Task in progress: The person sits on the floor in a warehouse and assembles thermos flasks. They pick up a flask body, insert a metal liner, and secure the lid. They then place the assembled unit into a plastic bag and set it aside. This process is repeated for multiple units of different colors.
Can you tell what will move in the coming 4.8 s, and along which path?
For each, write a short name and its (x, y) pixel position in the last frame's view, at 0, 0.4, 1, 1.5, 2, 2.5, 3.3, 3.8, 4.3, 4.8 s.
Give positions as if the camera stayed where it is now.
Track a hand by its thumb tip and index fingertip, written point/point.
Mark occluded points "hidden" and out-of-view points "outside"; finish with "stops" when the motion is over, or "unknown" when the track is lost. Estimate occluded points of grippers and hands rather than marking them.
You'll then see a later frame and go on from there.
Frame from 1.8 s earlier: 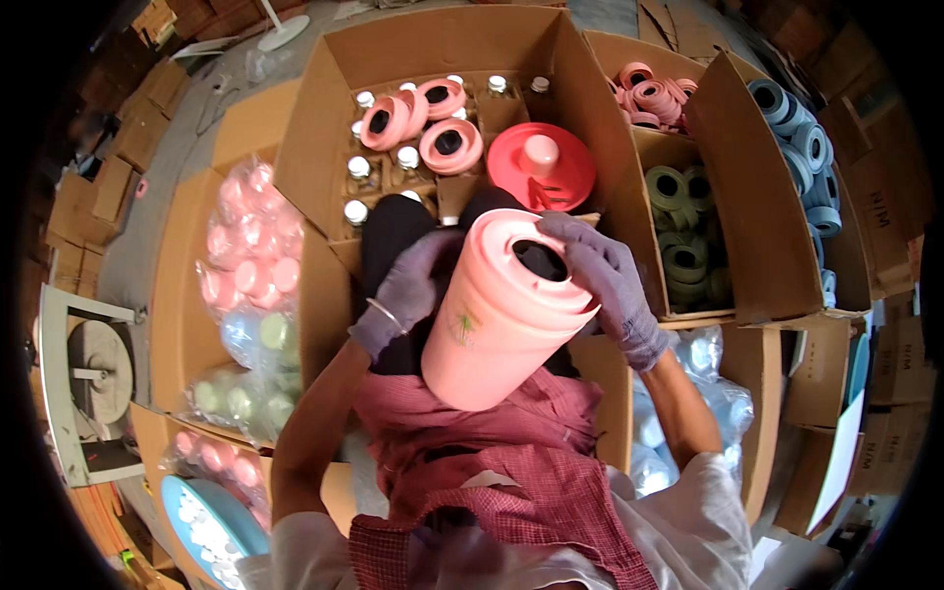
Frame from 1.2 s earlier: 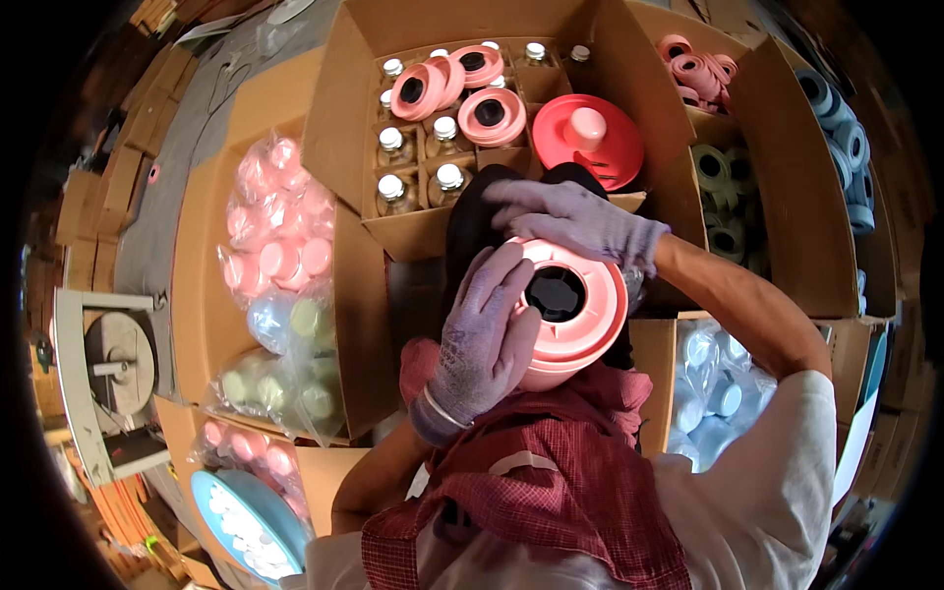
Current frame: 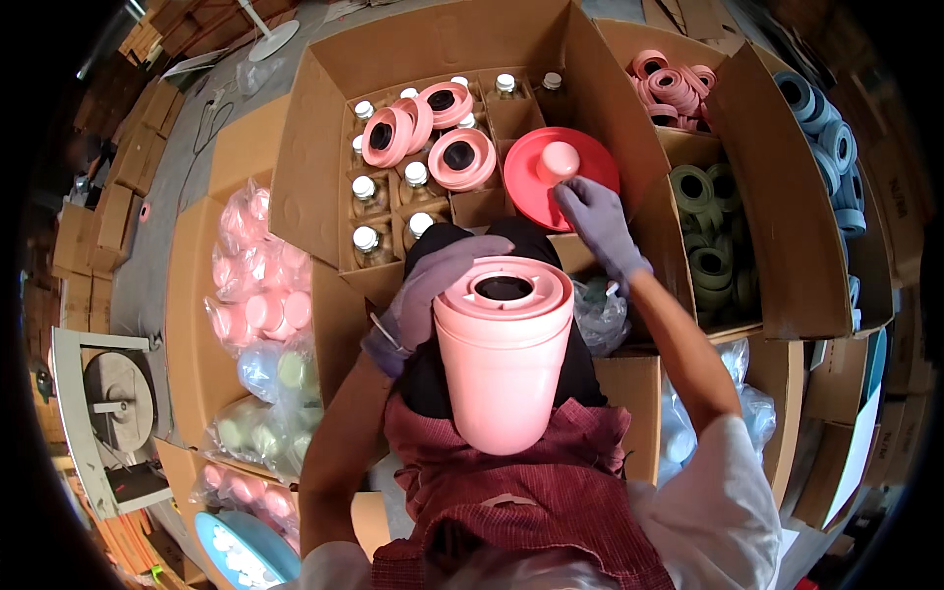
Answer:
pink thermos flask: (503, 354) (531, 365) (546, 404) (507, 365) (518, 367) (507, 366) (526, 429) (546, 421) (525, 435) (506, 440)
red two-pronged wrench: (568, 211) (588, 195) (568, 404) (573, 208) stops
left hand: (474, 272)/(499, 247) (502, 308)/(529, 297) (534, 343)/(563, 308) (467, 275)/(512, 273) (499, 309)/(486, 279) (473, 277)/(491, 260) (510, 385)/(500, 358) (525, 438)/(511, 391) (474, 411)/(479, 383) (468, 462)/(490, 388)
right hand: (557, 193)/(556, 194) (578, 182)/(576, 199) (580, 403)/(564, 380) (562, 210)/(566, 191) (526, 266)/(496, 230) (522, 262)/(504, 239) (565, 467)/(535, 403) (578, 404)/(553, 352) (567, 441)/(536, 391) (577, 508)/(510, 473)

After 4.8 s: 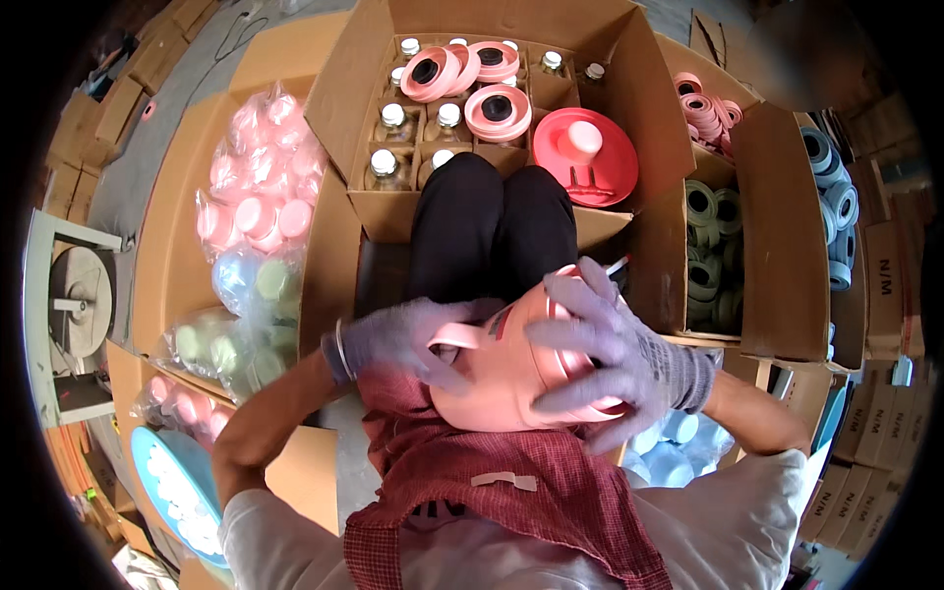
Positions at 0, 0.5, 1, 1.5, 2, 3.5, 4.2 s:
pink thermos flask: (516, 369) (511, 347) (527, 344) (514, 381) (510, 289) (492, 269) (573, 351)
left hand: (465, 393)/(497, 321) (473, 384)/(487, 307) (515, 403)/(480, 307) (486, 424)/(479, 326) (443, 272)/(450, 280) (512, 224)/(528, 204) (589, 466)/(626, 408)
right hand: (584, 450)/(534, 392) (602, 425)/(546, 353) (575, 374)/(550, 285) (584, 451)/(534, 429) (616, 140)/(550, 152) (519, 273)/(476, 174) (632, 299)/(620, 279)

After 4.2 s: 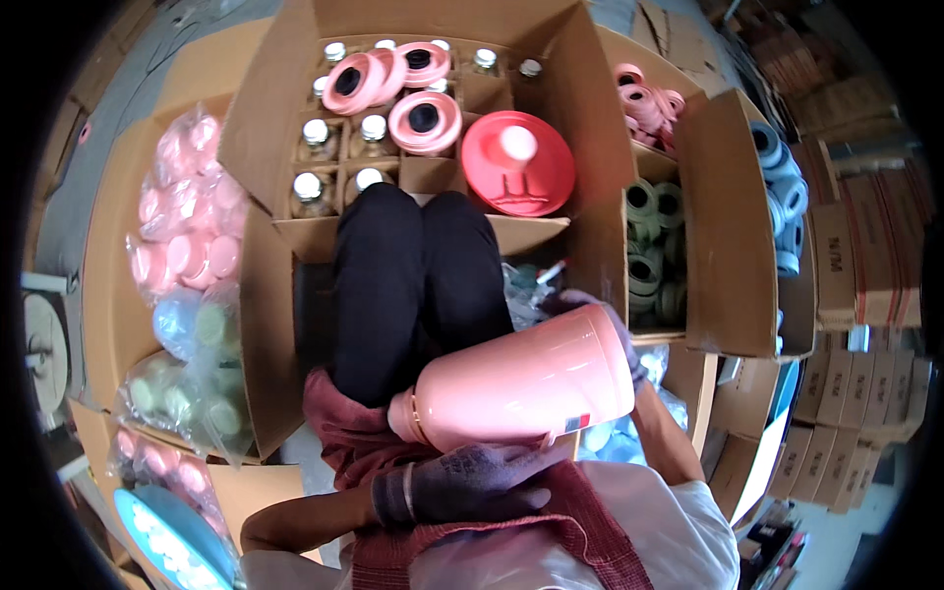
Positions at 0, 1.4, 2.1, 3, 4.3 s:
pink thermos flask: (516, 383) (371, 127) (476, 335) (446, 341) (470, 352)
pink cup lid: (515, 146) (511, 140) (501, 202) (483, 241) (482, 235)
clear plastic bag: hidden hidden hidden (247, 166) (467, 227)
left hand: (541, 499)/(572, 443) (311, 177)/(318, 209) (391, 305)/(424, 291) (231, 172)/(230, 173) (319, 294)/(334, 271)
right hand: (574, 325)/(561, 302) (507, 159)/(512, 122) (481, 174)/(461, 177) (462, 168)/(445, 151) (532, 296)/(547, 287)

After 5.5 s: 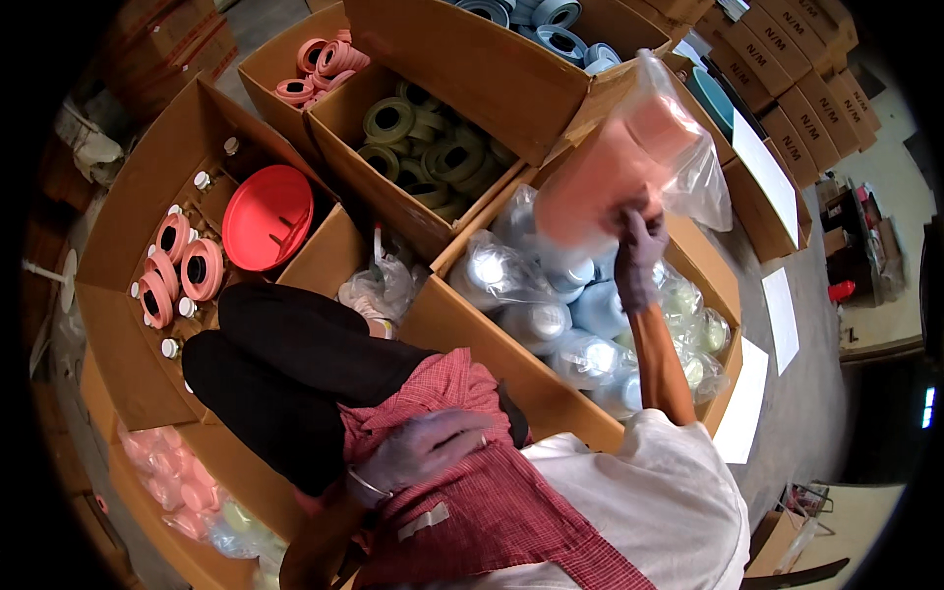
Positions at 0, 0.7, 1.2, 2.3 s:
pink thermos flask: (608, 174) (565, 196) hidden hidden
pink cup lid: (662, 125) (566, 181) hidden hidden
clear plastic bag: (649, 155) (575, 199) hidden hidden
blue thermos flask: (568, 280) (562, 278) (402, 228) (176, 326)
blue cup lid: (578, 270) (573, 266) (538, 246) (181, 230)
left hand: (476, 443)/(489, 425) (435, 396)/(440, 380) (323, 274)/(316, 241) (181, 264)/(188, 245)
right hand: (630, 213)/(632, 208) (563, 281)/(571, 250) (585, 272)/(599, 169) (213, 197)/(211, 178)

